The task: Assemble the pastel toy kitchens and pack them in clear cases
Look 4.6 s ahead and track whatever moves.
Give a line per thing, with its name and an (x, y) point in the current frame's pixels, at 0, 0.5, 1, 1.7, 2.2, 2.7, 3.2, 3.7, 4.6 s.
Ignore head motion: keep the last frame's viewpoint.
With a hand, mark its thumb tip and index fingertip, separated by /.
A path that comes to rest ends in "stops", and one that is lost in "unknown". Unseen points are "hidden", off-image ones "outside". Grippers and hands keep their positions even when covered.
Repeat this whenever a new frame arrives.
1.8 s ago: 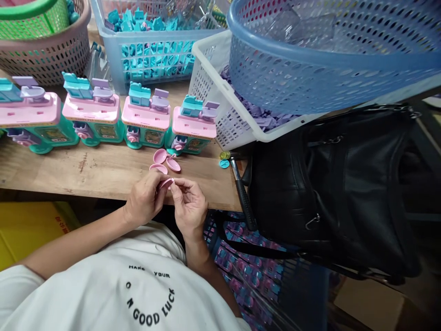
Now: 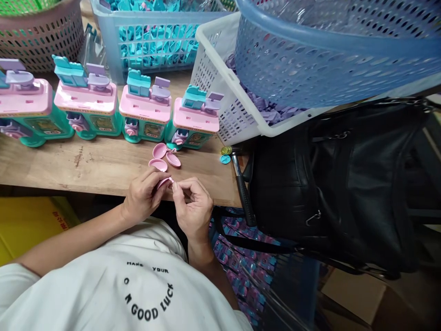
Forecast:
pink toy pan: (164, 183) (164, 182) hidden hidden (187, 122) (183, 124) stops
pink toy pan: (174, 160) (174, 160) (174, 160) (174, 160) (174, 160) (170, 158) (154, 127) (129, 115) hidden
left hand: (167, 182)/(172, 179) (166, 182)/(170, 182) (196, 125)/(181, 160) (180, 114)/(186, 116) (168, 130)/(184, 117) (95, 112)/(108, 100) (102, 109)/(115, 107) (111, 112)/(125, 112) (123, 117)/(138, 107)
right hand: (176, 185)/(174, 194) (173, 182)/(169, 191) (185, 144)/(180, 138) (186, 121)/(181, 120) (177, 143)/(178, 133) (167, 148)/(168, 150) (147, 126)/(145, 129) (135, 115)/(127, 108) (137, 113)/(134, 113)

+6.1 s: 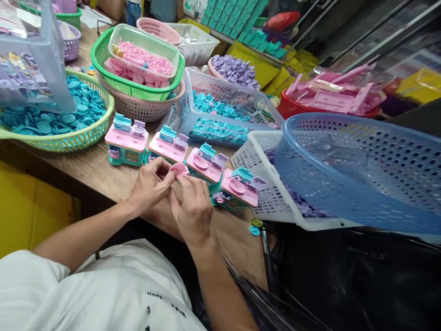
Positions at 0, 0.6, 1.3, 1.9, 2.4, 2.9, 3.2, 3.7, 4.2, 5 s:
pink toy pan: (178, 170) (161, 150) stops
pink toy pan: (200, 200) (200, 200) (200, 200) (196, 201) (140, 169) (121, 142) (121, 139) (124, 141) hidden hidden
left hand: (180, 170)/(172, 176) (153, 150)/(162, 147) (155, 152)/(161, 153) (179, 198)/(188, 195) (144, 172)/(151, 172) (108, 140)/(117, 137) (112, 143)/(115, 144) (116, 141)/(119, 141) (118, 140)/(117, 142) (115, 136)/(115, 141)
right hand: (172, 187)/(173, 177) (166, 149)/(165, 148) (165, 148)/(161, 152) (193, 205)/(190, 206) (138, 183)/(136, 172) (121, 141)/(118, 140) (124, 136)/(121, 133) (121, 134)/(119, 137) (123, 140)/(120, 141) (119, 139)/(118, 142)

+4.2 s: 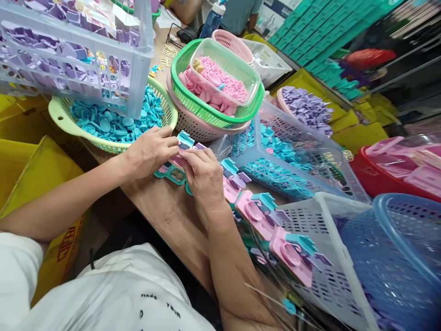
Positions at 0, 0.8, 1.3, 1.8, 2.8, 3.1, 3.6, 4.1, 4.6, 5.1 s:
handful of blue toy lids: hidden hidden hidden hidden hidden hidden hidden hidden (128, 126) (100, 113)
left hand: (174, 156)/(171, 156) (172, 149)/(169, 154) (145, 145)/(160, 146) unknown
right hand: (181, 157)/(174, 155) (177, 155)/(172, 155) (180, 154)/(179, 155) (141, 139)/(138, 147) (154, 135)/(159, 137) (156, 134)/(151, 137) (149, 140)/(152, 135) (150, 140)/(152, 135) (131, 130)/(136, 130) (136, 115)/(131, 120)

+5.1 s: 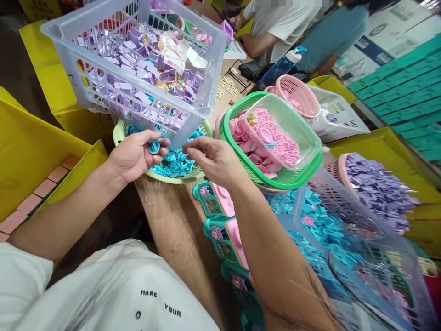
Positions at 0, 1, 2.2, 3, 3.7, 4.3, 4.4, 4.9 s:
handful of blue toy lids: (155, 147) (140, 158) (166, 202) stops
left hand: (163, 137)/(160, 137) (149, 154)/(147, 150) (168, 179)/(178, 195) (162, 190)/(172, 196) (167, 190)/(175, 194) stops
right hand: (183, 151)/(176, 150) (173, 169)/(174, 164) (181, 172)/(178, 164) (162, 174)/(164, 172) (172, 166)/(162, 163) (170, 162)/(168, 161) (174, 155)/(173, 153) (175, 156)/(181, 154)

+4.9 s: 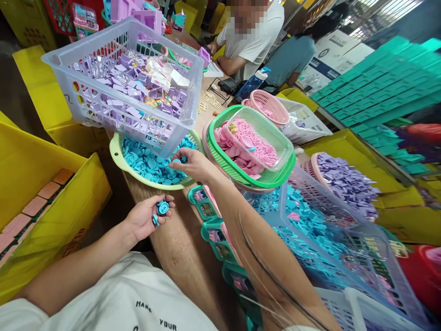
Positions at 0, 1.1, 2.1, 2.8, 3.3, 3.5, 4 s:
handful of blue toy lids: (161, 210) (166, 209) (224, 240) (202, 211) (202, 217) stops
small blue toy lid: hidden hidden (248, 256) (229, 201) stops
left hand: (163, 198)/(170, 200) (169, 200)/(176, 200) (253, 227)/(219, 246) (204, 196)/(214, 204) (214, 208)/(222, 210) stops
right hand: (170, 165)/(175, 163) (181, 164)/(192, 170) (234, 239)/(227, 229) (234, 200)/(230, 202) (237, 201)/(230, 205) (237, 202)/(231, 205) (239, 201)/(234, 206)

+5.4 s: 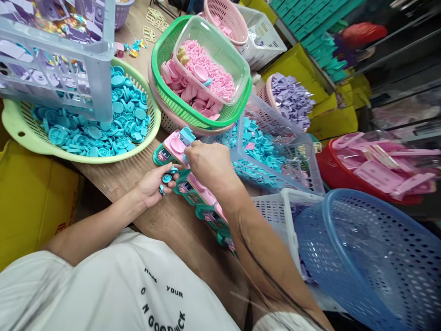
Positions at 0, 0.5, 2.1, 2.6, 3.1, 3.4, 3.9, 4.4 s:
right hand: (192, 155)/(190, 159) (202, 144)/(198, 152) (175, 174)/(167, 171) (185, 183)/(179, 178) (191, 158)/(188, 154) (194, 157)/(190, 157) (193, 158)/(189, 160) (190, 161)/(184, 165)

